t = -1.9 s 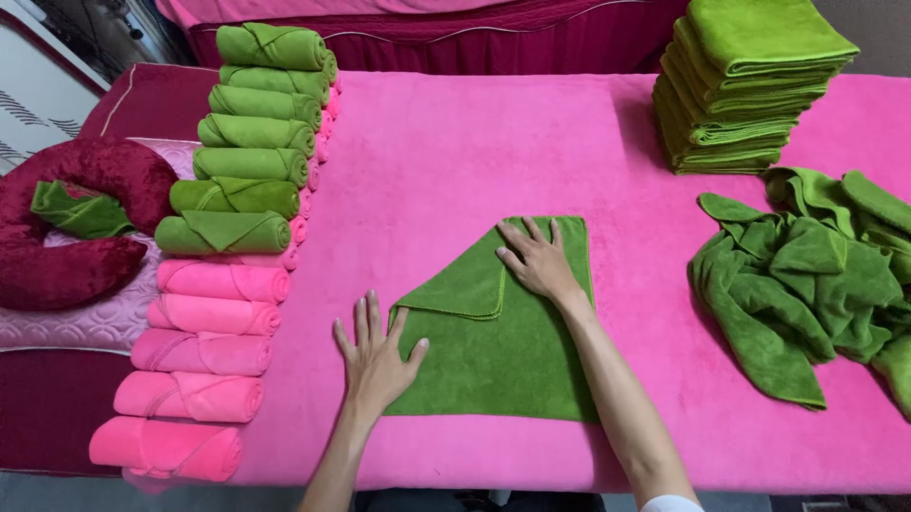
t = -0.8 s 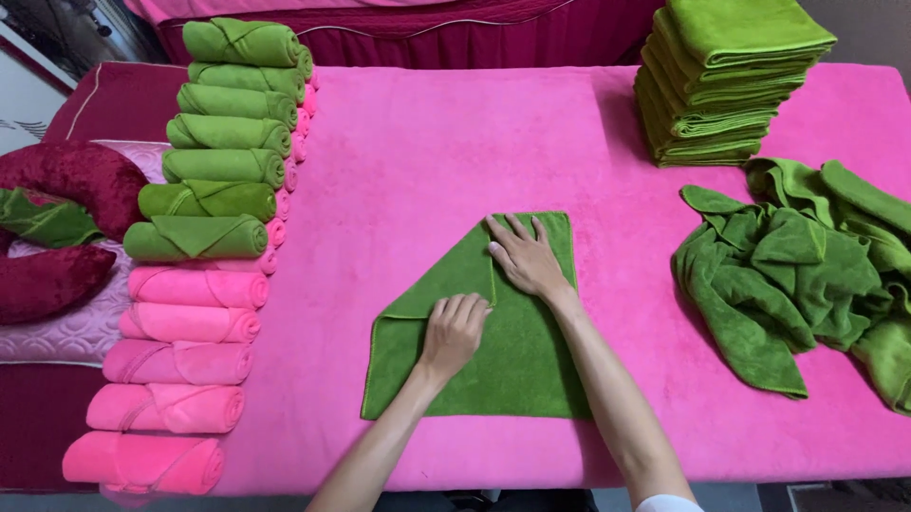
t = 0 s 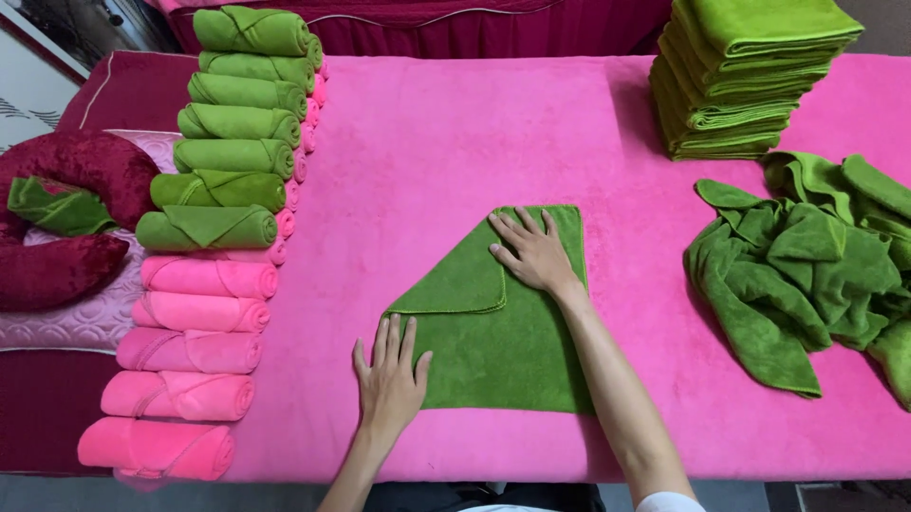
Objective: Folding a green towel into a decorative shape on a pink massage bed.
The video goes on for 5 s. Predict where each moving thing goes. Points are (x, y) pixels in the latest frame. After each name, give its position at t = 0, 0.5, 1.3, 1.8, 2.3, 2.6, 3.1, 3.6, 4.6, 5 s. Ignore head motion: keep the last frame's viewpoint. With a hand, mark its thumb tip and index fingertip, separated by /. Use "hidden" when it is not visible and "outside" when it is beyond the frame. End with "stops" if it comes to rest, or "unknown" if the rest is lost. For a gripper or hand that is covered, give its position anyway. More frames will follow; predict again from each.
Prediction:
left hand: (429, 355)/(410, 319) (480, 332)/(479, 307) (511, 309)/(495, 291) (499, 296)/(477, 256) (483, 330)/(481, 317) (491, 369)/(493, 346) (504, 300)/(500, 282) (488, 299)/(469, 318) (506, 290)/(493, 297) (505, 284)/(493, 281)
right hand: (491, 248)/(489, 213) (490, 248)/(488, 219) (490, 252)/(492, 218) (490, 263)/(483, 233) (479, 262)/(470, 240) (500, 324)/(482, 298) (499, 282)/(483, 275) (498, 288)/(483, 283) (488, 204)/(494, 187) (464, 243)/(466, 209)

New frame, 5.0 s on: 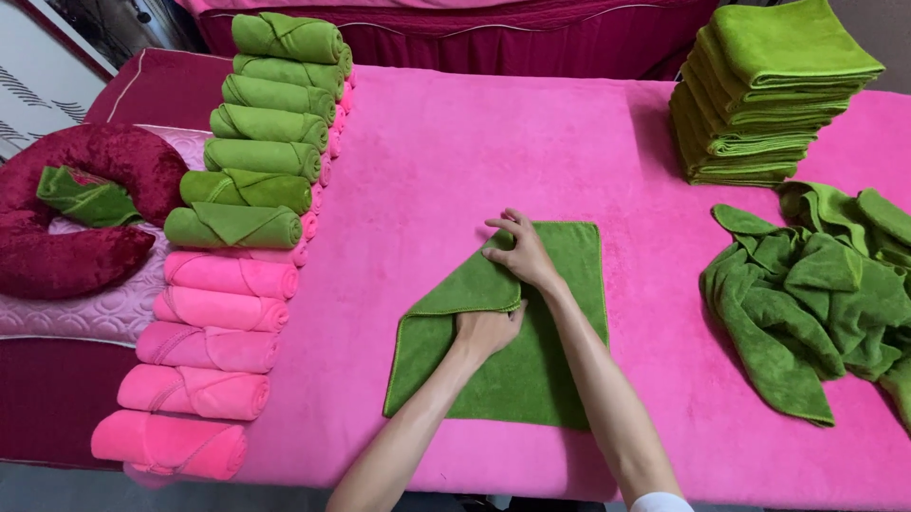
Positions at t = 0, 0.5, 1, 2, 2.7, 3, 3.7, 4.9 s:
left hand: (524, 298)/(511, 294) (508, 323)/(479, 327) (466, 351)/(446, 327) (514, 318)/(512, 312) (470, 356)/(453, 316) (514, 331)/(513, 298) (528, 317)/(515, 301) (421, 334)/(399, 307)
right hand: (482, 255)/(485, 222) (496, 254)/(489, 229) (503, 246)/(493, 227) (513, 224)/(509, 217) (495, 257)/(492, 232) (503, 254)/(502, 232) (504, 253)/(501, 230) (517, 256)/(519, 240)

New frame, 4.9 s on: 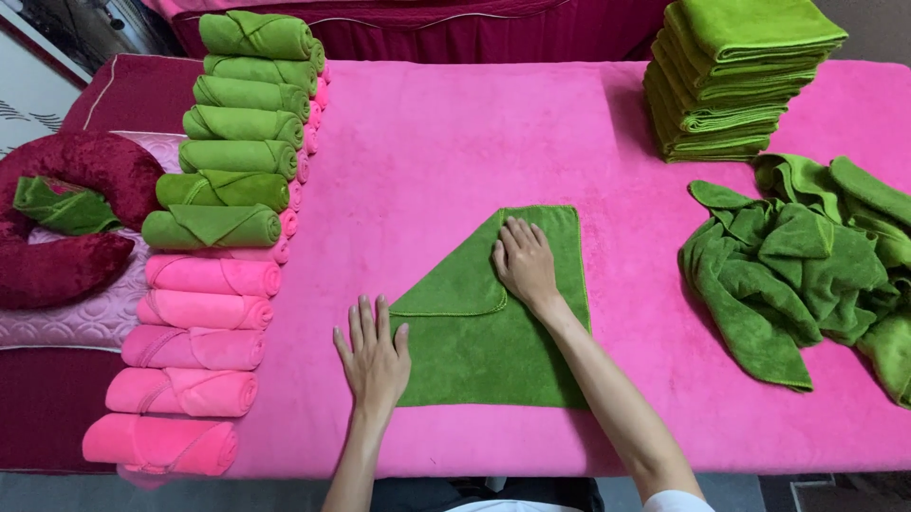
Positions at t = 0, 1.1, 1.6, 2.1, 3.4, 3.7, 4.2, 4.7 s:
left hand: (404, 324)/(382, 299) (449, 297)/(441, 269) (496, 305)/(488, 276) (467, 333)/(456, 301) (476, 293)/(464, 264) (450, 300)/(432, 274) (431, 335)/(415, 305) (433, 336)/(417, 305)
right hand: (496, 242)/(498, 227) (493, 231)/(496, 209) (492, 235)/(495, 214) (493, 234)/(493, 215) (473, 256)/(467, 234) (477, 252)/(471, 230) (525, 220)/(522, 202) (599, 295)/(598, 280)

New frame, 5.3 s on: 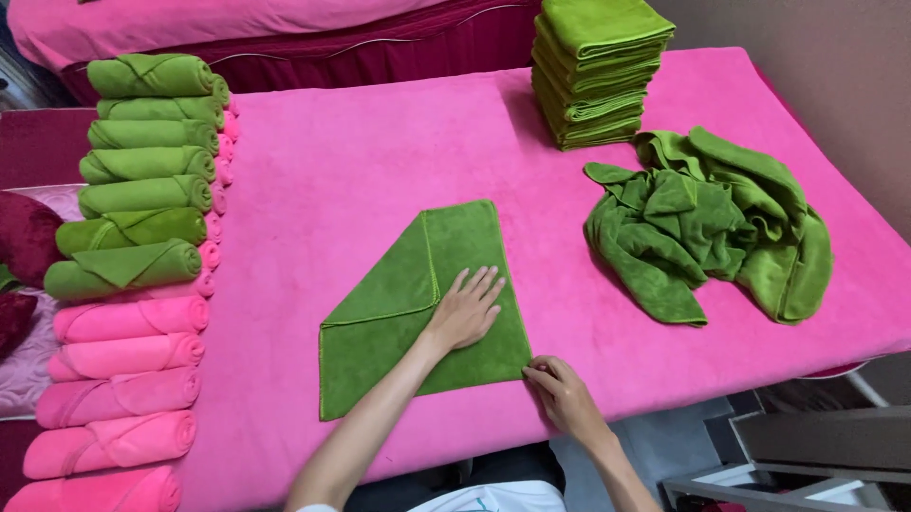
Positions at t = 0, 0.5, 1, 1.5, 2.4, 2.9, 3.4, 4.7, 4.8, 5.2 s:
left hand: (501, 307)/(504, 278) (486, 347)/(491, 317) (462, 367)/(472, 339) (514, 292)/(518, 267) (467, 366)/(476, 335) (515, 291)/(520, 267) (485, 342)/(489, 312) (521, 326)/(526, 296) (508, 296)/(502, 266) (523, 300)/(515, 268)

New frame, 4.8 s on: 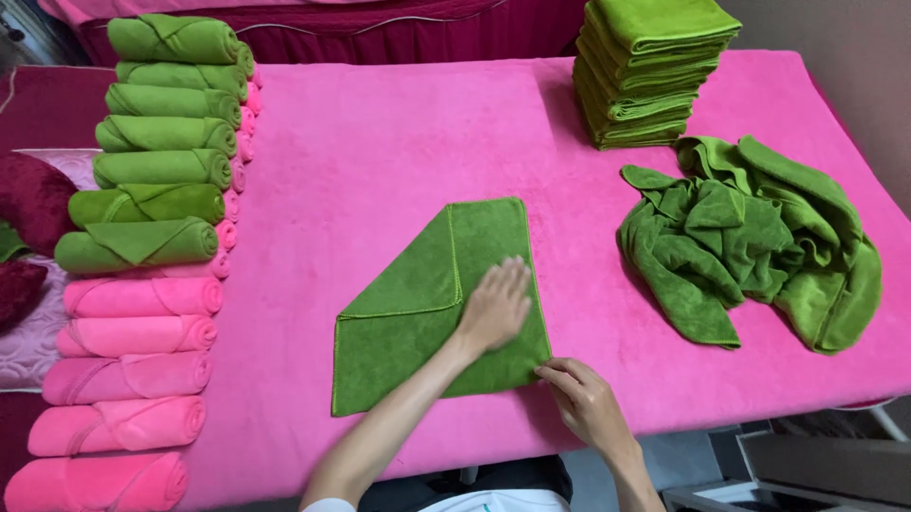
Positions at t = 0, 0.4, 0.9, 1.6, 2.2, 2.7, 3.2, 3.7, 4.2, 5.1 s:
green towel: (448, 311) (449, 311) (451, 310) (449, 309) (447, 309) (435, 305) (429, 298) stops
left hand: (534, 299)/(529, 267) (549, 305)/(543, 270) (565, 330)/(567, 300) (492, 444)/(496, 395) (542, 307)/(536, 274) (540, 298)/(558, 296) (390, 251)/(401, 249) (396, 255)/(395, 247) (399, 252)/(401, 249) (397, 274)/(387, 268)
right hand: (552, 383)/(538, 370) (553, 383)/(539, 371) (554, 385)/(545, 379) (553, 385)/(547, 377) (548, 372)/(541, 365) (508, 328)/(499, 325) (439, 269)/(431, 263) (398, 254)/(388, 241) (401, 254)/(392, 230) (490, 256)/(489, 243)

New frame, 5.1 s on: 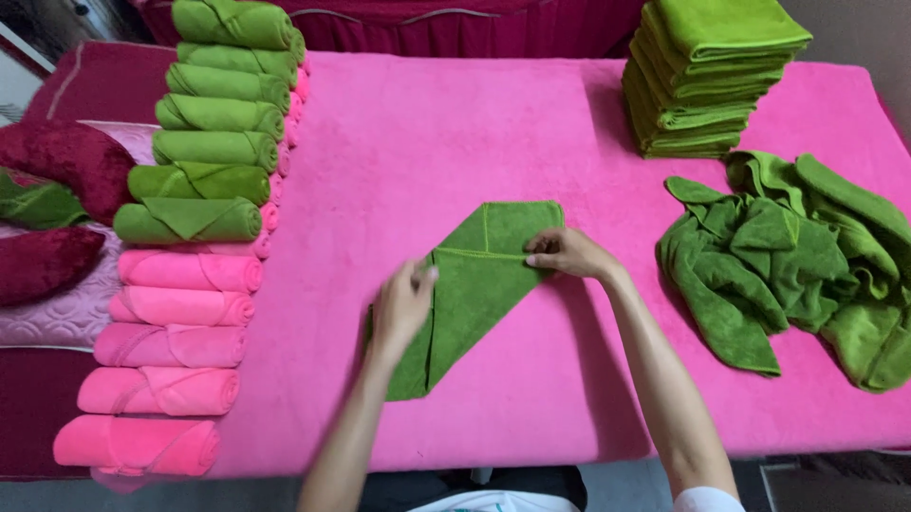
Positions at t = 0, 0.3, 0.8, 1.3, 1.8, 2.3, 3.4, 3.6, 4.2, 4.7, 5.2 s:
green towel: (461, 296) (461, 296) (460, 297) (459, 298) (463, 298) (472, 307) (478, 312) (477, 310) (468, 307) stops
left hand: (434, 277)/(424, 269) (443, 359)/(434, 340) (448, 377)/(438, 348) (441, 377)/(427, 348) (451, 271)/(441, 257) (484, 282)/(488, 270) (569, 303)/(566, 276) (574, 311)/(571, 292) (530, 288)/(539, 275) (457, 292)/(458, 291) (448, 316)/(449, 306)
right hand: (527, 264)/(527, 251) (537, 265)/(526, 245) (532, 262)/(526, 245) (529, 263)/(526, 243) (487, 261)/(481, 242) (533, 327)/(530, 317) (576, 377)/(573, 376) (568, 365)/(563, 365) (500, 312)/(493, 300) (461, 272)/(454, 252) (447, 270)/(444, 252)

